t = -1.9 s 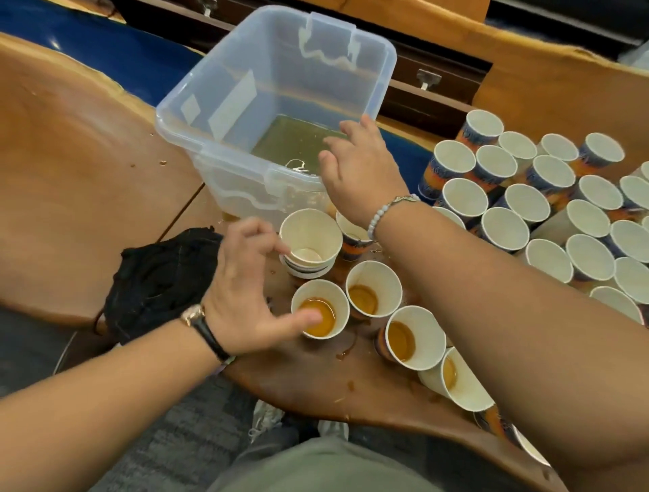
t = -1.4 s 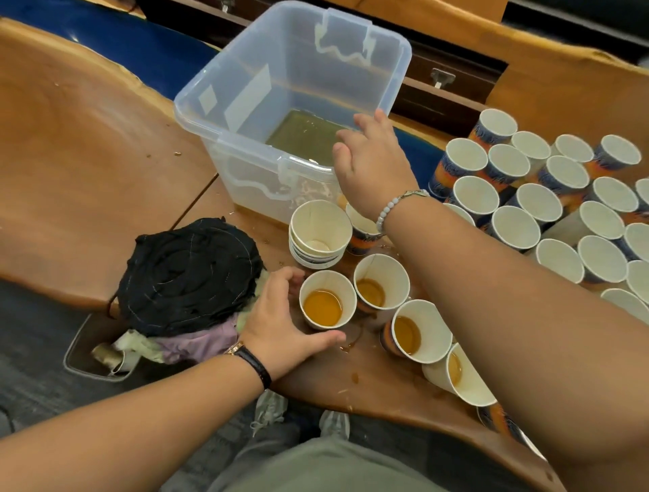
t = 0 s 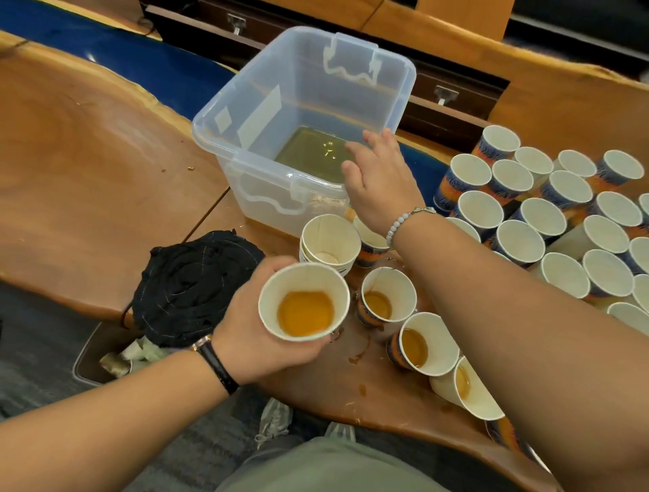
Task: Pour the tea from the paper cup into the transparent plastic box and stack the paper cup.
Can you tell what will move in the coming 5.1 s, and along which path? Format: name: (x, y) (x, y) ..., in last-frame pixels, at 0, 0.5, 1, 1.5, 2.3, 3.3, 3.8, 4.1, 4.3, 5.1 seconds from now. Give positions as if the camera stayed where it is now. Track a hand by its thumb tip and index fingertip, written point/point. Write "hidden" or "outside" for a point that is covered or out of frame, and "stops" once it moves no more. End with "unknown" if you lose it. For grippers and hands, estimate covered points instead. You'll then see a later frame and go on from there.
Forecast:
white paper cup: (303, 303) (350, 72) (408, 67) (385, 92) (420, 173) (382, 224) stops
blue and orange paper cup: (385, 297) (385, 297) (385, 297) (385, 297) (385, 297) (375, 294) (424, 166) (366, 69) (323, 66) (298, 121)
left hand: (332, 335)/(315, 254) (379, 119)/(336, 41) (337, 119)/(326, 72) (331, 130)/(309, 116) (332, 132)/(308, 114) (330, 129)/(307, 109) (332, 129)/(345, 83) (385, 135)/(367, 53) (338, 118)/(320, 40) (277, 140)/(299, 91)
right hand: (348, 158)/(347, 142) (350, 134)/(370, 39) (384, 106)/(417, 27) (388, 111)/(382, 51) (397, 176)/(444, 141) (362, 318)/(371, 263) (408, 192)/(411, 115) (352, 73)/outside (356, 55)/(397, 36) (372, 141)/(382, 111)

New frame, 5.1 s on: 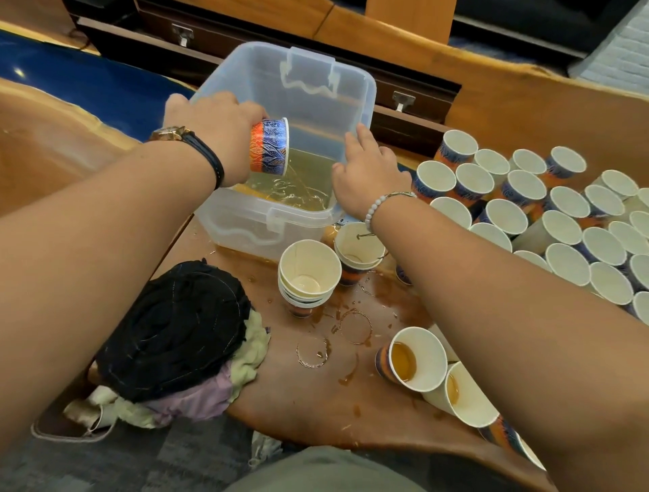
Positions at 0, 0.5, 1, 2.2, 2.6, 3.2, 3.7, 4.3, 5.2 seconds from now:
blue and orange paper cup: (264, 146) (302, 128) (387, 148) (353, 253) stops
blue and orange paper cup: (413, 359) (413, 359) (413, 359) (413, 359) (422, 362) (431, 228) (299, 106) (252, 117) (255, 146)
left hand: (243, 167)/(261, 114) (298, 166)/(288, 116) (390, 188)/(360, 110) (344, 162)/(330, 135) (344, 163)/(344, 140) (395, 245)/(411, 148) (324, 153)/(292, 82) (259, 163)/(230, 87) (240, 176)/(236, 122)
right hand: (341, 160)/(348, 129) (340, 118)/(340, 124) (398, 106)/(401, 82) (343, 278)/(342, 212) (403, 333)/(388, 311) (439, 167)/(428, 171) (379, 103)/(383, 123) (336, 162)/(346, 137) (335, 162)/(337, 142)

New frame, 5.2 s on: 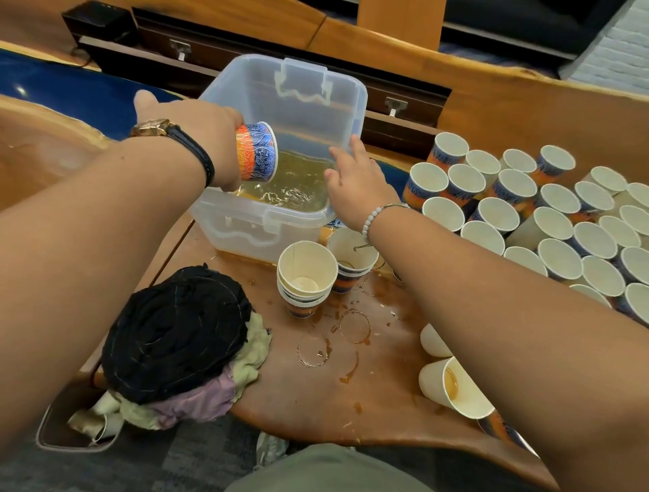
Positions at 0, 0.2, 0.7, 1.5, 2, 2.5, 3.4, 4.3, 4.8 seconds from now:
blue and orange paper cup: (251, 152) (284, 131) (401, 160) (356, 249) stops
blue and orange paper cup: (428, 256) (428, 256) (428, 256) (428, 256) (411, 254) (408, 125) (270, 135) (321, 131) (385, 200)
left hand: (237, 181)/(232, 130) (284, 170)/(273, 106) (346, 133)/(321, 98) (342, 164)/(320, 146) (339, 167)/(321, 149) (342, 175)/(344, 113) (262, 168)/(257, 111) (321, 171)/(301, 105) (338, 153)/(324, 124)
right hand: (328, 165)/(331, 146) (320, 126)/(342, 104) (394, 157)/(397, 95) (401, 247)/(404, 198) (402, 264)/(402, 227) (391, 136)/(387, 68) (325, 163)/(344, 135) (340, 95)/(352, 88) (368, 205)/(378, 144)

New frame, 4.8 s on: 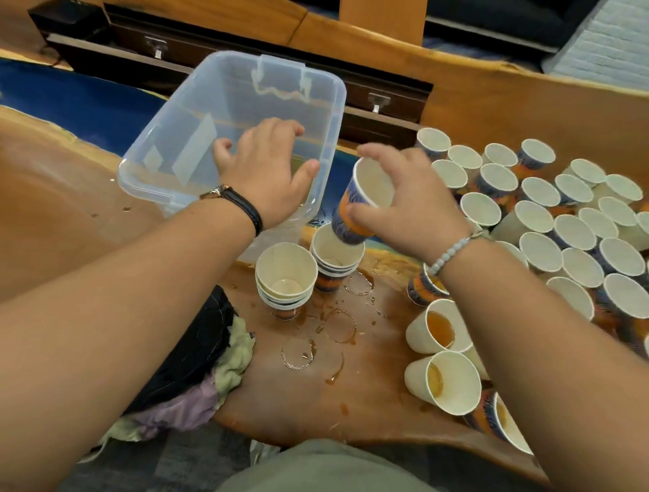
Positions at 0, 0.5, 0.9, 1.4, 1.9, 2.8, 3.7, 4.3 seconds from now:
blue and orange paper cup: (362, 200) (338, 245) (338, 245) (338, 245) (338, 245) (338, 245) (338, 245) hidden
blue and orange paper cup: (427, 287) (427, 287) (427, 287) (448, 279) (406, 143) (250, 142) (313, 131) (349, 220)
left hand: (314, 152)/(299, 122) (317, 165)/(298, 142) (352, 174)/(344, 139) (391, 186)/(392, 156) (393, 201)/(380, 109) (254, 179)/(239, 126) (332, 162)/(309, 105) (327, 166)/(313, 145)
right hand: (345, 205)/(354, 142) (327, 256)/(341, 200) (438, 258)/(413, 231) (431, 243)/(420, 238) (405, 85)/(393, 95) (313, 148)/(326, 126) (300, 98)/(308, 75) (328, 236)/(339, 172)

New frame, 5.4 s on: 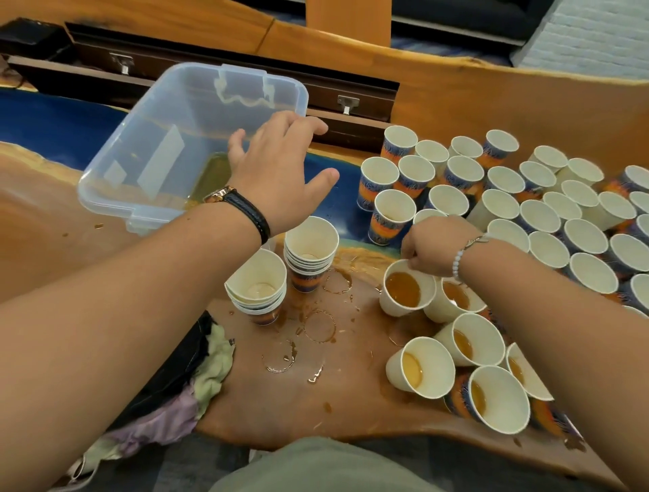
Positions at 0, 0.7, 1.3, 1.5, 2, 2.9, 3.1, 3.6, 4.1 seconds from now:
white paper cup: (408, 288) (268, 114) (182, 107) (186, 114) (189, 150) (236, 125) (263, 120) (315, 215) (308, 239)
left hand: (332, 159)/(324, 119) (295, 167)/(253, 93) (214, 148)/(169, 95) (210, 157)/(174, 104) (193, 178)/(177, 131) (249, 162)/(224, 114) (296, 169)/(260, 117) (287, 178)/(296, 152) (305, 185)/(298, 151)
right hand: (402, 255)/(399, 256) (278, 58)/(280, 55) (255, 113)/(273, 129) (258, 156)/(270, 142) (273, 156)/(271, 139) (258, 94)/(269, 83) (258, 117)/(275, 67) (306, 223)/(319, 165) (341, 263)/(345, 221)

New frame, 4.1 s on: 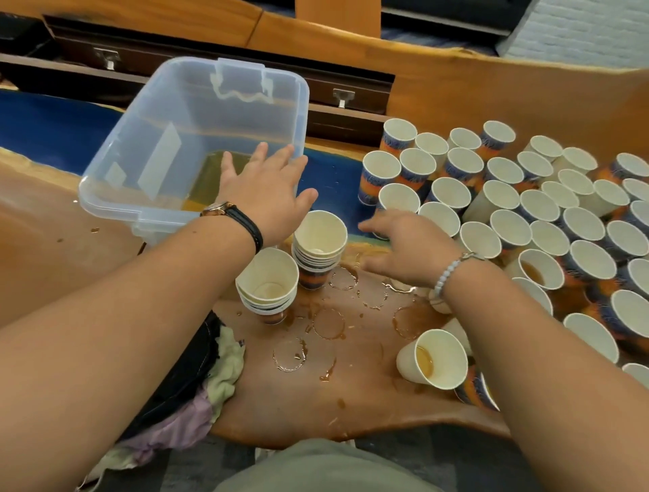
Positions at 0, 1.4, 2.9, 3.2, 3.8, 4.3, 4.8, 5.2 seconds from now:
white paper cup: (433, 359) (278, 120) (278, 135) (349, 172) (320, 237) (328, 237) stops
blue and orange paper cup: (396, 204) (396, 204) (396, 204) (396, 204) (396, 204) (387, 205) (364, 107) (271, 63)
left hand: (315, 182)/(305, 147) (307, 155)/(268, 103) (303, 174)/(273, 110) (302, 149)/(292, 110) (304, 179)/(309, 156) (331, 156)/(333, 132) (374, 160)/(360, 96) (295, 97)/(259, 52)
right hand: (354, 259)/(354, 217) (328, 92)/(336, 126) (252, 146)/(265, 75) (338, 177)/(340, 106) (303, 232)/(315, 197) (392, 215)/(394, 206) (375, 130)/(379, 130) (300, 46)/(305, 19)

